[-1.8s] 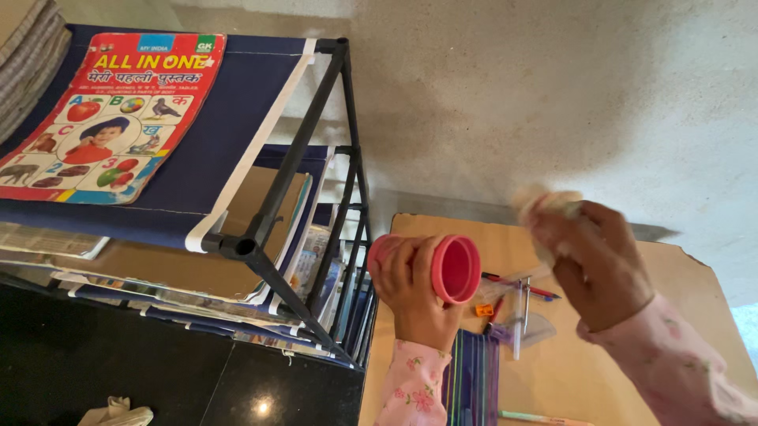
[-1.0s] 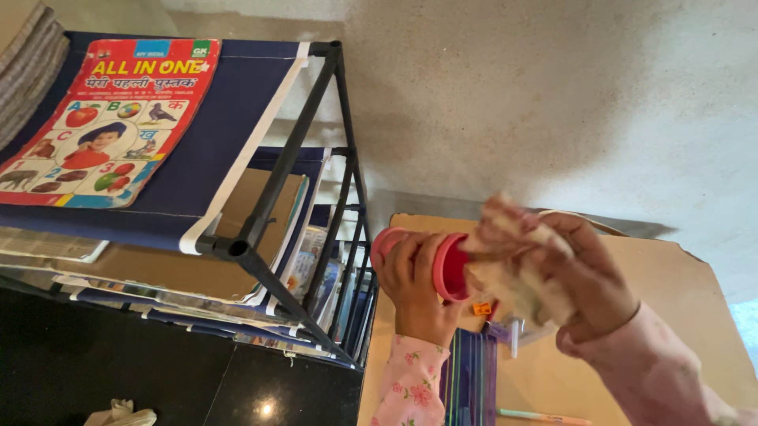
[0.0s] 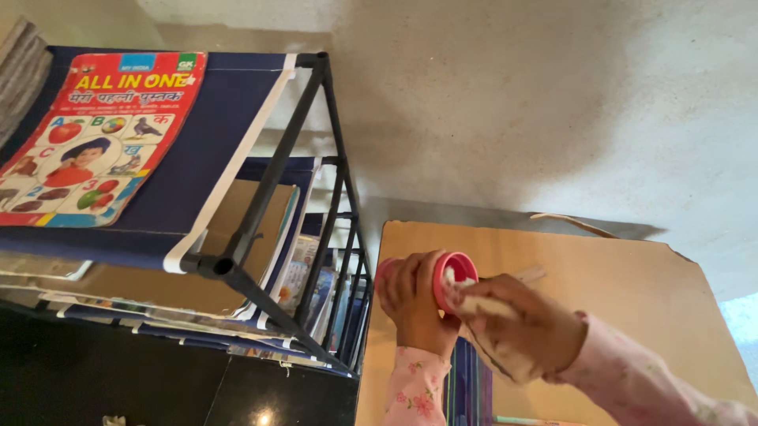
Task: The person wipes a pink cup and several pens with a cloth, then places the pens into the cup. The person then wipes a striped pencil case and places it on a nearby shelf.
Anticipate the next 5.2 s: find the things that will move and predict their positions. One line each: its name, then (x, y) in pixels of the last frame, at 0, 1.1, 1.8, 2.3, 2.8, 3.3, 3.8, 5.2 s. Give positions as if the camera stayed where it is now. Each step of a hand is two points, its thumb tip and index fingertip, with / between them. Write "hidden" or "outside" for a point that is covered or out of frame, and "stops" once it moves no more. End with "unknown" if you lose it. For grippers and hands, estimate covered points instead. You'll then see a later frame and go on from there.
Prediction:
pink cup: (436, 282) (433, 273) (449, 276) (460, 276) (470, 280) (440, 270) (418, 274) (425, 259)
cream patterned cloth: (488, 319) (476, 302) (472, 296) (472, 288) (474, 236) (541, 290) (581, 302) hidden
left hand: (460, 297)/(442, 251) (459, 294)/(437, 246) (470, 292)/(449, 248) (478, 285)/(454, 247) (491, 303)/(452, 246) (463, 280)/(435, 243) (441, 287)/(408, 253) (427, 261)/(425, 240)
right hand: (481, 322)/(463, 298) (478, 292)/(463, 271) (482, 321)/(467, 304) (479, 309)/(465, 296) (492, 259)/(485, 240) (557, 306)/(537, 294) (592, 332)/(592, 312) (514, 269)/(507, 264)

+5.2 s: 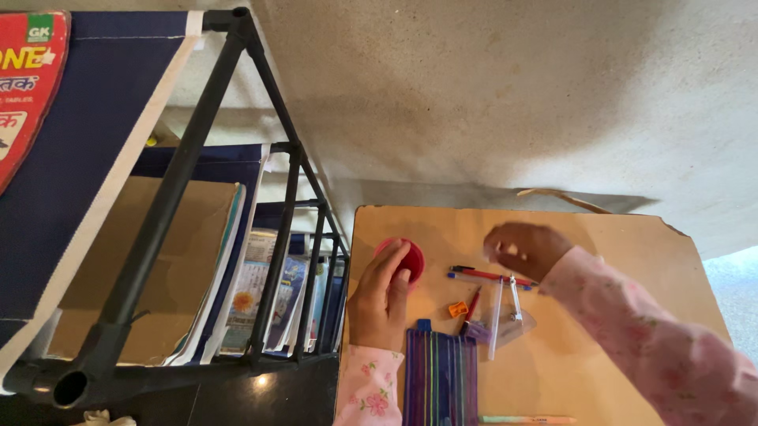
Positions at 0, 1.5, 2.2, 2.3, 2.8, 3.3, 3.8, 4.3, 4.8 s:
cream patterned cloth: hidden (599, 267) (587, 307) (572, 322) (544, 334) (528, 357) (529, 352) (571, 334) (544, 309)
translucent white pen: (495, 319) (495, 319) (512, 306) (503, 291) (534, 271) (483, 270) (415, 269) hidden hidden
left hand: (405, 268)/(402, 242) (383, 245)/(370, 227) (497, 318)/(490, 315) (501, 315)/(494, 310) (513, 319)/(519, 314) (518, 287)/(514, 279) (404, 238)/(403, 228) (395, 231)/(393, 219) (393, 256)/(393, 243)
right hand: (502, 257)/(494, 251) (525, 256)/(522, 237) (575, 294)/(592, 274) (578, 290)/(592, 280) (543, 284)/(521, 288) (509, 317)/(500, 297) (508, 330)/(512, 313) (556, 299)/(552, 289) (537, 308)/(535, 291)

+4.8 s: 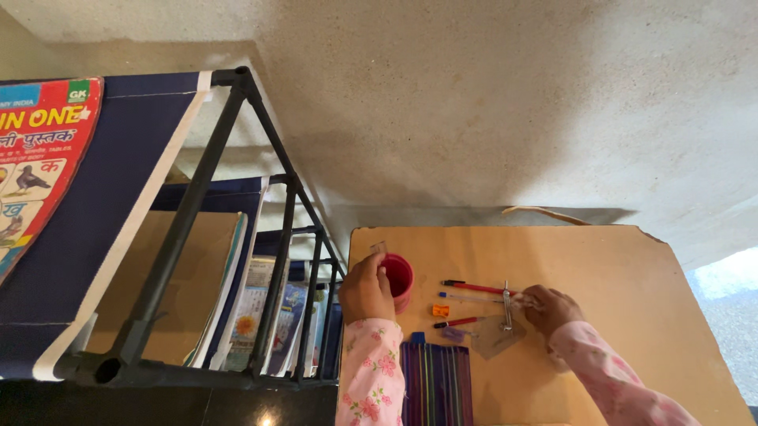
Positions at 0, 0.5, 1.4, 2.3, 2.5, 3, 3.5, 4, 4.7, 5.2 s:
cream patterned cloth: (531, 310) (514, 296) (528, 299) (610, 258) (581, 259) (539, 309) (533, 295) (500, 315) stops
red pen with black tip: (481, 288) (481, 288) (507, 293) (553, 264) (547, 248) (530, 244) (518, 249) (482, 243) (470, 241) (392, 254)
left hand: (382, 267)/(381, 255) (413, 259)/(412, 246) (496, 284)/(505, 273) (531, 288)/(534, 274) (527, 277)/(532, 269) (513, 280)/(514, 280) (502, 281)/(504, 284) (488, 249)/(476, 228) (479, 243)/(478, 233) (378, 240)/(376, 224)
right hand: (527, 311)/(524, 295) (515, 306)/(512, 288) (530, 308)/(530, 289) (599, 243)/(613, 218) (622, 212)/(615, 205) (542, 266)/(527, 258) (522, 235)/(513, 235) (494, 264)/(491, 253) (484, 287)/(485, 261) (486, 301)/(492, 280)

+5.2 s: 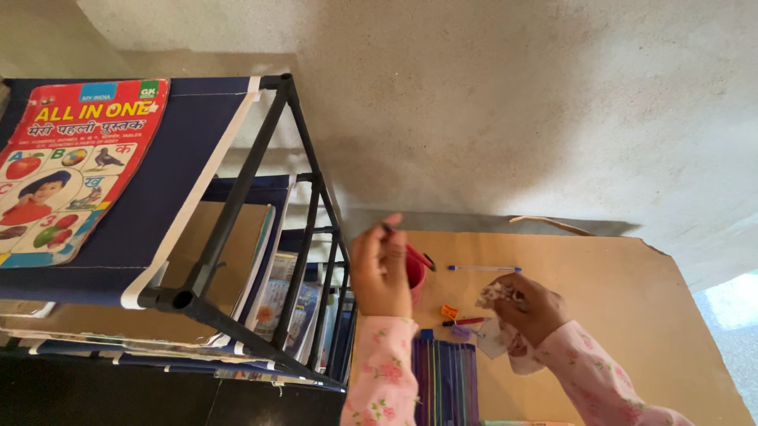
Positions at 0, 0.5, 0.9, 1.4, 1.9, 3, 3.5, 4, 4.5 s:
cream patterned cloth: (507, 317) (524, 308) (545, 308) (563, 324) (553, 311) (526, 302) (512, 321) (486, 325) (478, 333)
clear pen with blue ends: (483, 269) (483, 269) (483, 269) (498, 267) (533, 243) (546, 259) (497, 269) (467, 275) (439, 270)
left hand: (399, 232)/(397, 218) (403, 251)/(399, 239) (452, 260)/(452, 238) (487, 280)/(487, 265) (519, 269)/(517, 267) (514, 294)/(499, 278) (508, 268)/(499, 258) (466, 256)/(463, 245) (416, 246)/(425, 237)
right hand: (496, 305)/(502, 286) (511, 286)/(514, 271) (545, 270)/(558, 266) (598, 292)/(588, 295) (589, 270)/(569, 266) (534, 270)/(521, 268) (505, 297)/(505, 285) (484, 318)/(485, 316) (478, 323)/(473, 312)

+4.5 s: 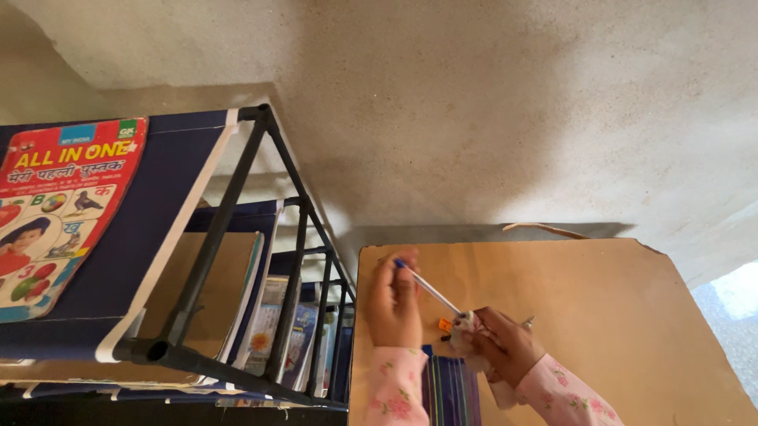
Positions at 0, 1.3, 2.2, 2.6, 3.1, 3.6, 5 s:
cream patterned cloth: (476, 346) (590, 342) (549, 352) (545, 330) (541, 306) (534, 317) (514, 315)
clear pen with blue ends: (429, 288) (410, 272) stops
pastel orange and green pen: hidden outside outside (535, 387) (529, 329) (536, 278) (498, 278)
metal drawing compass: (527, 323) (532, 320) (517, 331) (514, 332) (487, 329) stops
left hand: (405, 265)/(413, 256) (524, 344)/(521, 332) (514, 338)/(503, 328) (503, 347)/(501, 330) (522, 340)/(524, 332) (519, 311)/(520, 309) (501, 281)/(496, 270)
right hand: (475, 336)/(469, 325) (606, 312)/(602, 317) (552, 336)/(557, 322) outside/(521, 422) (545, 342)/(535, 323) (538, 295)/(535, 289) (517, 306)/(512, 281)

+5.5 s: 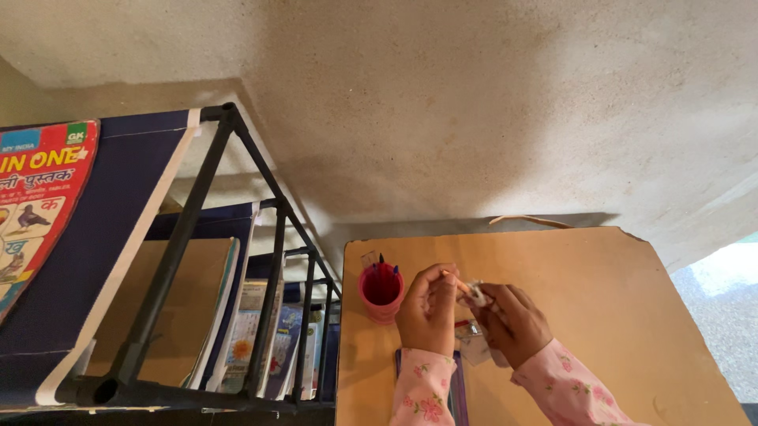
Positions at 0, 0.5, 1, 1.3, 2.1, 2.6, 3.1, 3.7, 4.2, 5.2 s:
cream patterned cloth: (486, 319) (486, 327) (521, 330) (528, 333) (549, 340) (533, 323) (520, 331) (494, 327) (493, 347) (486, 337)
pastel orange and green pen: (464, 288) (406, 278) (374, 275) (390, 276) stops
metal drawing compass: (467, 331) (467, 331) (467, 331) (467, 331) (496, 335) (505, 308) (491, 306) (483, 280) (471, 297) (469, 308)
left hand: (448, 278)/(452, 270) (378, 271)/(386, 260) (367, 282)/(362, 265) (427, 294)/(427, 292) (483, 345)/(475, 325) (489, 307)/(486, 304) (483, 297)/(476, 294) (484, 310)/(475, 308) (472, 297)/(454, 273) (430, 277)/(445, 279)
right hand: (483, 310)/(482, 287) (481, 322)/(479, 304) (516, 318)/(524, 295) (537, 306)/(539, 309) (572, 311)/(560, 317) (537, 307)/(543, 291) (517, 319)/(515, 300) (496, 295)/(483, 287) (483, 322)/(475, 311) (498, 327)/(480, 302)

